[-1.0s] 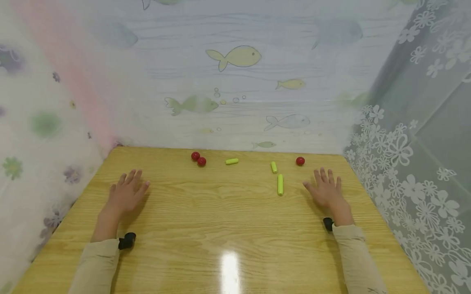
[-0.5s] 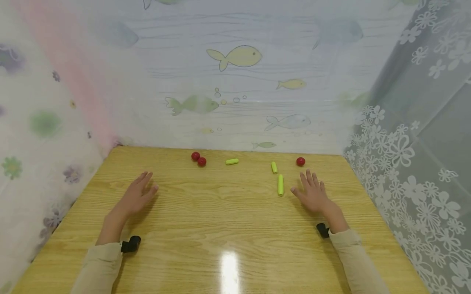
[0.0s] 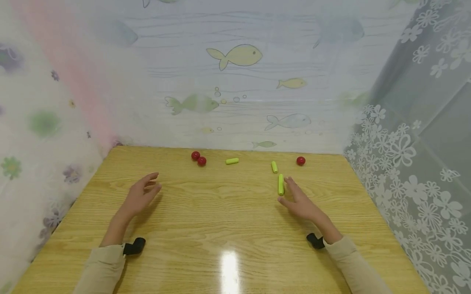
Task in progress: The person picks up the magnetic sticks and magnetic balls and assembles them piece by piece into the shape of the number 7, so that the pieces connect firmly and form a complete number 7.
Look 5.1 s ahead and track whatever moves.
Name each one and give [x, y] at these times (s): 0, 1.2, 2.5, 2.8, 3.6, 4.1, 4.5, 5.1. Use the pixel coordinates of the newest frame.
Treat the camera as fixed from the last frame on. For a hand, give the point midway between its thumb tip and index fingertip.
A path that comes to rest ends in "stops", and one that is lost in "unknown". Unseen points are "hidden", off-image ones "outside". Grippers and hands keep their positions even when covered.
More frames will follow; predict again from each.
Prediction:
left hand: [158, 179] [175, 178] [185, 164] [192, 162] [202, 160] [202, 162] stops
right hand: [279, 187] [253, 186] [243, 161] [239, 157] [233, 159] stops

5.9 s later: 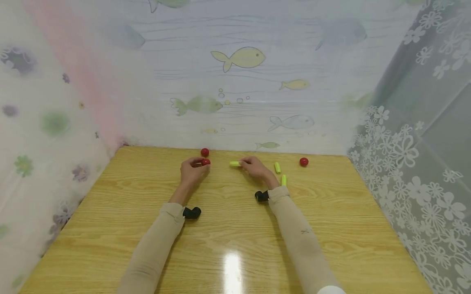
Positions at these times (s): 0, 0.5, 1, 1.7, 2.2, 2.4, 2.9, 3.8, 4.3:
red magnetic ball: [206, 163] [208, 159] [212, 159] [215, 168] [218, 179] [219, 179] [220, 181] [221, 185] [222, 186]
short yellow-green magnetic stick: [235, 163] [235, 159] [236, 158] [235, 167] [235, 179] [234, 180] [233, 182] stops
left hand: [205, 162] [207, 159] [211, 160] [215, 168] [217, 179] [218, 180] [219, 181] [221, 184] [221, 185]
right hand: [237, 163] [235, 159] [235, 158] [233, 170] [233, 181] [232, 182] [232, 184] stops

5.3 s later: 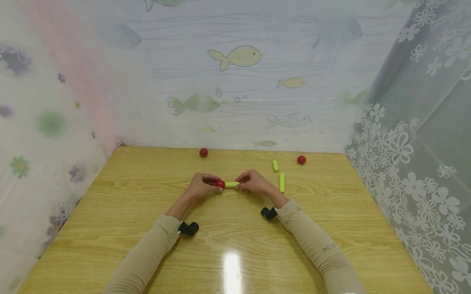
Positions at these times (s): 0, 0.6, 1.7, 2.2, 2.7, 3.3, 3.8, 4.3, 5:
red magnetic ball: [221, 185] [220, 184] [220, 184] [220, 184] [221, 184] [218, 181] [215, 177] stops
short yellow-green magnetic stick: [232, 185] [232, 184] [233, 184] [232, 184] [232, 184] [229, 182] [227, 178] [224, 175] [224, 174]
red magnetic ball: [302, 160] [302, 160] [302, 160] hidden hidden [300, 158] [297, 155] stops
left hand: [220, 184] [220, 184] [220, 185] [220, 184] [220, 185] [217, 182] [214, 178] [212, 175] [212, 174]
right hand: [234, 185] [237, 184] [265, 163] [285, 158] [297, 157] [301, 157] [300, 156] [294, 152] [293, 154]

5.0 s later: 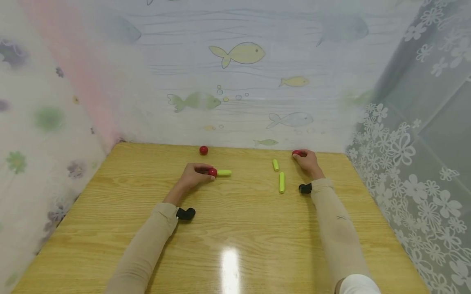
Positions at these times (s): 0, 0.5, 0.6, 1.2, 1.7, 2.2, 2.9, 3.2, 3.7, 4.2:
red magnetic ball: [213, 172] [213, 173] [213, 173] [213, 173] [213, 173] [212, 159] [212, 163] [211, 159] [211, 171] [211, 170]
short yellow-green magnetic stick: [224, 172] [224, 173] [224, 173] [224, 174] [225, 173] [222, 160] [223, 164] [222, 160] [223, 171] [223, 171]
red magnetic ball: [297, 153] [295, 150] [294, 149] [288, 148] [278, 151] [256, 149] [242, 160] [238, 158] [238, 170] [237, 170]
left hand: [212, 172] [212, 173] [212, 173] [212, 173] [212, 173] [211, 159] [211, 163] [211, 159] [211, 170] [210, 171]
right hand: [294, 153] [292, 150] [291, 149] [284, 148] [274, 151] [255, 150] [241, 161] [237, 159] [236, 170] [235, 170]

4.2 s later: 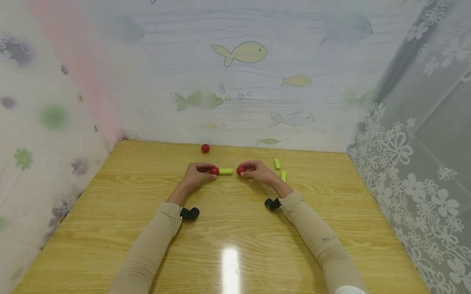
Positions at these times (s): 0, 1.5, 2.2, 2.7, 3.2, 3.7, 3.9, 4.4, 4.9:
right hand: [238, 170] [235, 170] [235, 169] [235, 170] [236, 170] [240, 168] [242, 166] [248, 165] [255, 165]

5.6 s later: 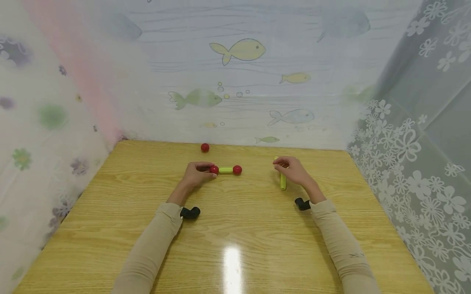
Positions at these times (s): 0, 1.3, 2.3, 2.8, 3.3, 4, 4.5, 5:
long yellow-green magnetic stick: [283, 181] [282, 179] [285, 176] [281, 182] [276, 183] [263, 189] [254, 190] [247, 191]
right hand: [272, 165] [280, 178] [282, 174] [277, 180] [272, 182] [260, 184] [253, 186] [245, 189]

